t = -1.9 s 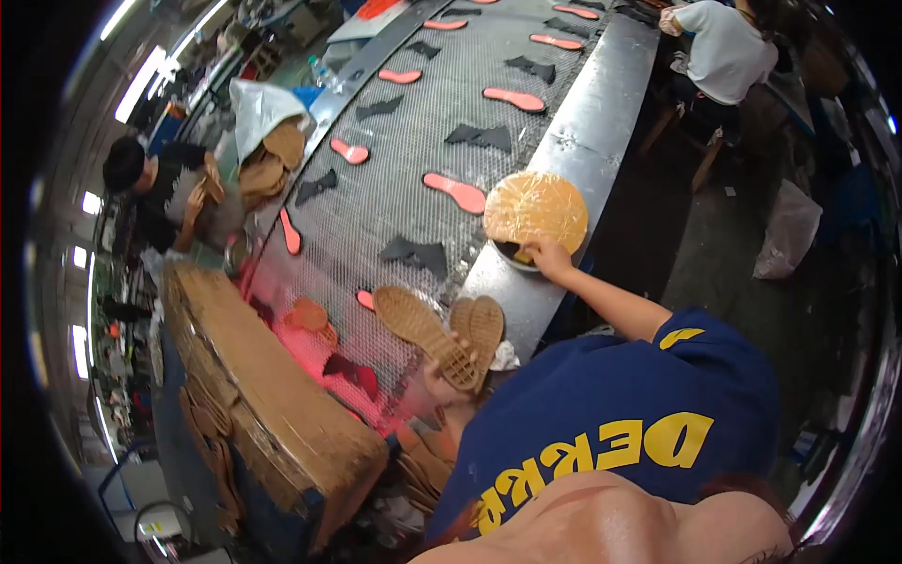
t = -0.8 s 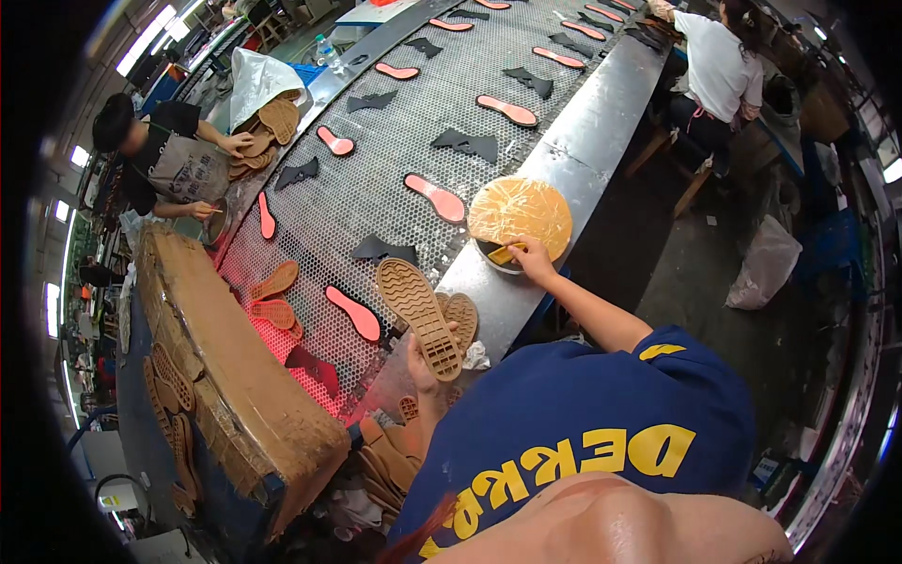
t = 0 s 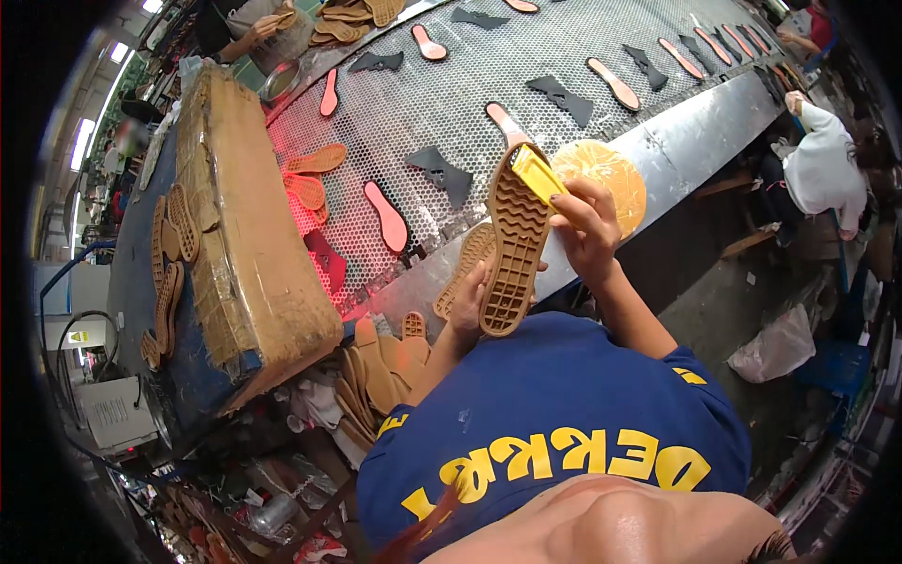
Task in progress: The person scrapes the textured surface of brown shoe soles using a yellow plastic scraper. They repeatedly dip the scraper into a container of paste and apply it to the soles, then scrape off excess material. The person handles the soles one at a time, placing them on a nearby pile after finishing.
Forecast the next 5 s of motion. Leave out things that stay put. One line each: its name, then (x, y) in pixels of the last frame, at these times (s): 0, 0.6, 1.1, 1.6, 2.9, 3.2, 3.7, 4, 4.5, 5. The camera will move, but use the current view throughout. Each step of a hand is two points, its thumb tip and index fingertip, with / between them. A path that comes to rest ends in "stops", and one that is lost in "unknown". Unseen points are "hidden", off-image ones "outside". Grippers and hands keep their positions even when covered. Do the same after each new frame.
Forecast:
yellow plastic scraper brush: (541, 178) (522, 211) (520, 225) (507, 259) (555, 290) (614, 183) (592, 223) (577, 219) (574, 219) (539, 227)
brown rubber shoe sole: (516, 240) (512, 237) (504, 239) (492, 238) (545, 258) (505, 215) (428, 264) (423, 273) (444, 275) (460, 289)
left hand: (478, 257)/(526, 245) (457, 246)/(525, 243) (444, 243)/(517, 240) (438, 242)/(499, 228) (488, 232)/(563, 253) (473, 247)/(529, 231) (479, 262)/(423, 216) (456, 278)/(390, 229) (480, 285)/(429, 235) (489, 281)/(494, 232)
right hand: (546, 219)/(557, 197) (541, 241)/(549, 221) (539, 255)/(549, 236) (521, 292)/(534, 268) (608, 258)/(600, 265) (647, 195)/(638, 183) (588, 228)/(584, 220) (589, 221)/(586, 213) (606, 237)/(595, 216) (544, 264)/(557, 235)

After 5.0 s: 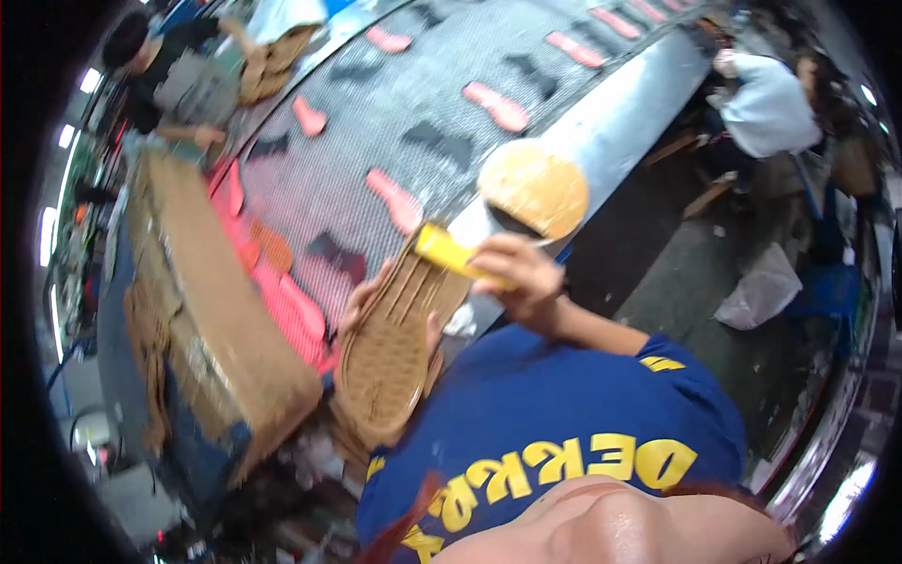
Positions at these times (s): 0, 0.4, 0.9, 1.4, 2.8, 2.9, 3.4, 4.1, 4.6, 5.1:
yellow plastic scraper brush: (457, 257) (438, 276) (411, 319) (403, 326) (412, 356) (427, 318) (390, 263) (411, 257) (471, 231) (531, 214)
brown rubber shoe sole: (400, 330) (394, 322) (402, 311) (395, 318) (408, 320) (401, 309) (377, 302) (395, 303) (398, 293) (260, 263)
left hand: (428, 316)/(418, 269) (433, 306)/(396, 262) (400, 288)/(380, 245) (427, 300)/(391, 253) (392, 301)/(402, 265) (399, 304)/(407, 250) (349, 280)/(396, 247) (374, 276)/(415, 252) (377, 274)/(415, 252) (316, 273)/(326, 269)
right hand: (471, 291)/(476, 260) (465, 321)/(466, 283) (449, 366)/(438, 326) (439, 372)/(428, 336) (460, 382)/(449, 355) (464, 345)/(472, 313) (423, 271)/(407, 264) (433, 263)/(417, 255) (483, 224)/(477, 216) (544, 202)/(538, 195)

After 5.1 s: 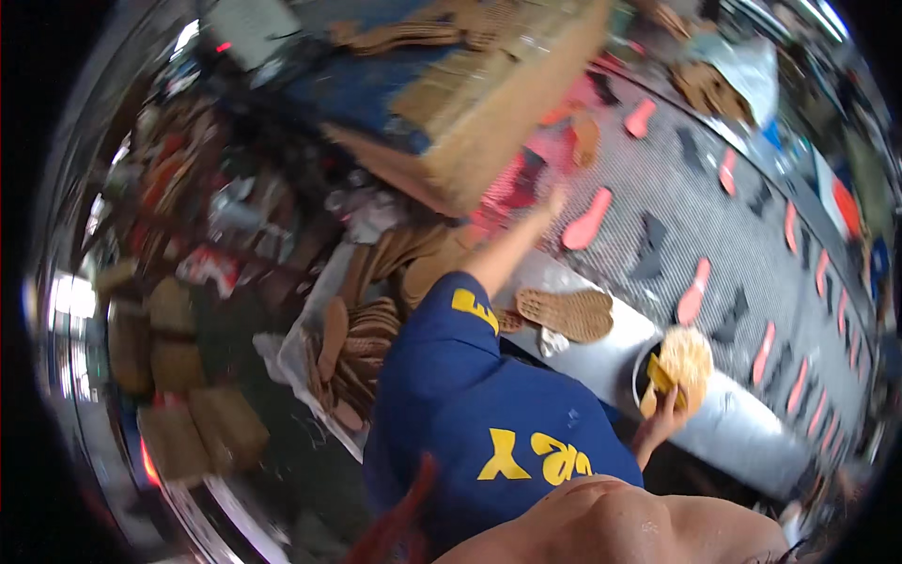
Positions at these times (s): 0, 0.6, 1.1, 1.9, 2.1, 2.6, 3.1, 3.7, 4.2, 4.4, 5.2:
yellow plastic scraper brush: (662, 379) (644, 378) (630, 366) (623, 363) (625, 362) (629, 367) stops
brown rubber shoe sole: (565, 312) (568, 306) (580, 310) (574, 300) (575, 300) (579, 303) (572, 302) (570, 299) (568, 294) (567, 299) (570, 302)
left hand: (563, 193)/(566, 201) (537, 317)/(539, 301) (529, 305)/(527, 292) (541, 298)/(541, 300) (545, 299)/(541, 304) (550, 304)/(546, 307) (552, 299)/(550, 303) (552, 295)/(551, 302) (556, 296)/(555, 304) (548, 292)/(547, 300) (546, 294)/(546, 305)
right hand: (675, 387)/(678, 380) (647, 378)/(650, 372) (621, 366)/(626, 360) (613, 368)/(619, 360) (615, 366)/(619, 357) (622, 368)/(625, 366) (619, 374)/(625, 369) stops

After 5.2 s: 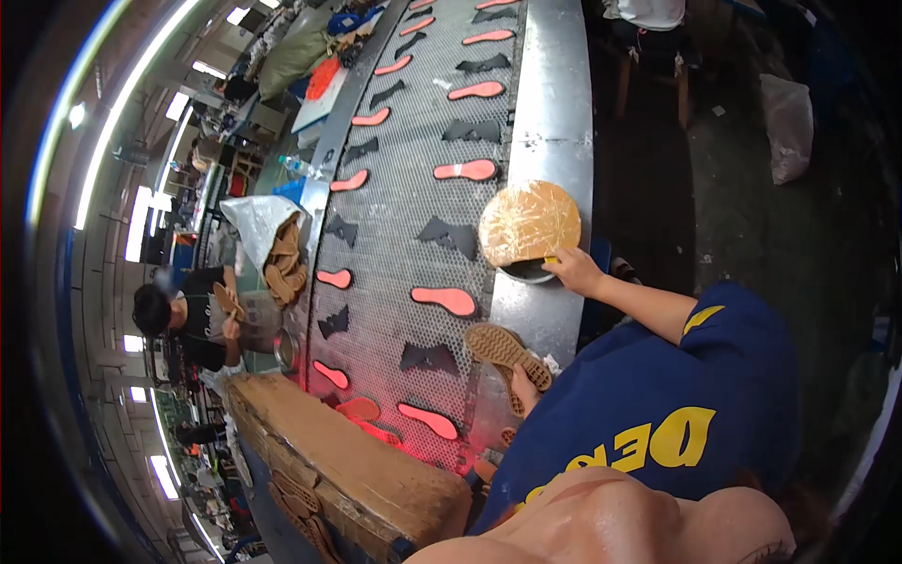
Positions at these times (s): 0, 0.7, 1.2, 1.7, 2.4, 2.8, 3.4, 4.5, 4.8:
yellow plastic scraper brush: (551, 261) (551, 257) (544, 254) (548, 245) (553, 234) (554, 230) (545, 230) (550, 222) (537, 236)
brown rubber shoe sole: (507, 355) (506, 350) (483, 339) (492, 359) (500, 354) (501, 349) (488, 335) (481, 315) (488, 321)
left hand: (517, 365)/(529, 358) (512, 360)/(521, 354) (492, 353)/(496, 338) (499, 366)/(499, 357) (507, 365)/(511, 353) (507, 362)/(512, 349) (496, 349)/(502, 332) (481, 333)/(490, 309) (484, 338)/(501, 316)
right hand: (558, 270)/(549, 267) (555, 267)/(546, 264) (552, 264)/(543, 260) (554, 252)/(547, 249) (557, 240)/(549, 238) (560, 238)/(553, 238) (554, 234)/(546, 231) (557, 227)/(549, 225) (547, 239)/(538, 239)

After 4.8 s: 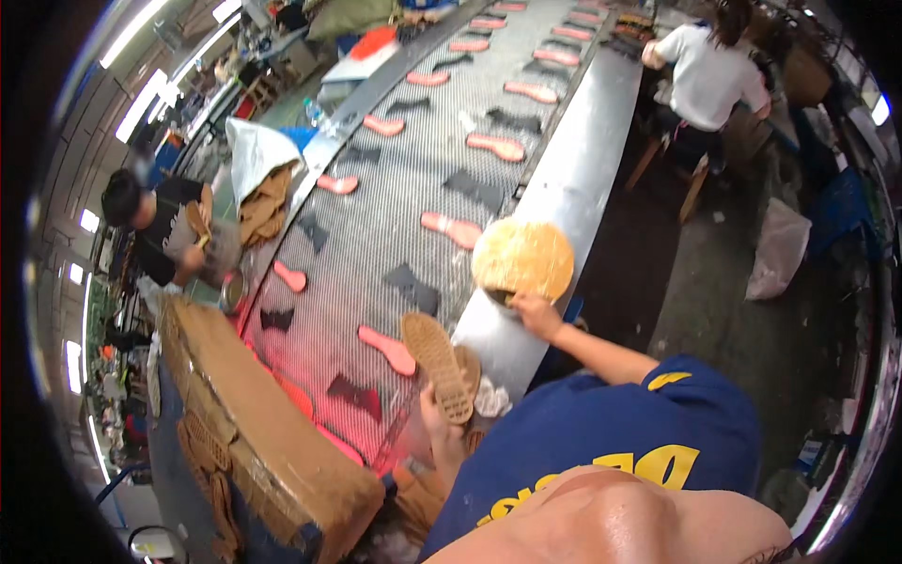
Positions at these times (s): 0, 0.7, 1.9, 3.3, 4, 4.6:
yellow plastic scraper brush: (512, 299) (454, 288) (438, 365) (459, 416) (497, 314) (513, 315)
brown rubber shoe sole: (438, 367) (436, 357) (434, 365) (452, 359) (465, 357) (406, 421)
left hand: (429, 381)/(452, 366) (423, 385)/(449, 360) (392, 393)/(441, 364) (404, 374)/(452, 353) (424, 364)/(474, 355) (411, 419)/(389, 397)
right hand: (520, 306)/(512, 303) (482, 308)/(481, 292) (469, 382)/(463, 365) (490, 415)/(484, 402) (536, 292)/(525, 290) (520, 329)/(514, 326)

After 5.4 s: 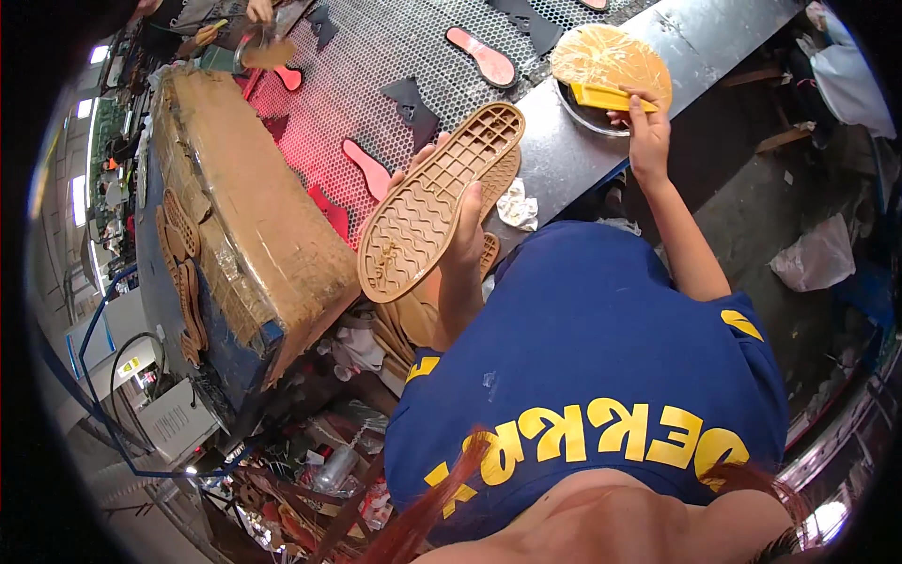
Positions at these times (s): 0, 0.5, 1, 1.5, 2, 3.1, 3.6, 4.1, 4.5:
yellow plastic scraper brush: (612, 99) (566, 122) (551, 125) (495, 186) (488, 221) (525, 190) (583, 142) (658, 41) (630, 48)
brown rubber shoe sole: (437, 202) (455, 202) (466, 197) (474, 186) (480, 184) (534, 163) (582, 131) (582, 106) (524, 123)
left hand: (474, 190)/(400, 163) (498, 190)/(461, 139) (521, 179)/(506, 126) (502, 176)/(444, 131) (517, 160)/(485, 117) (560, 160)/(529, 108) (555, 116)/(578, 89) (608, 125)/(576, 70) (488, 96)/(545, 89)
right hand: (633, 98)/(625, 94) (582, 154)/(585, 131) (568, 157)/(572, 136) (522, 237)/(523, 199) (507, 278)/(514, 245) (563, 256)/(552, 209) (633, 185)/(623, 152) (693, 46)/(683, 35) (652, 47)/(640, 40)

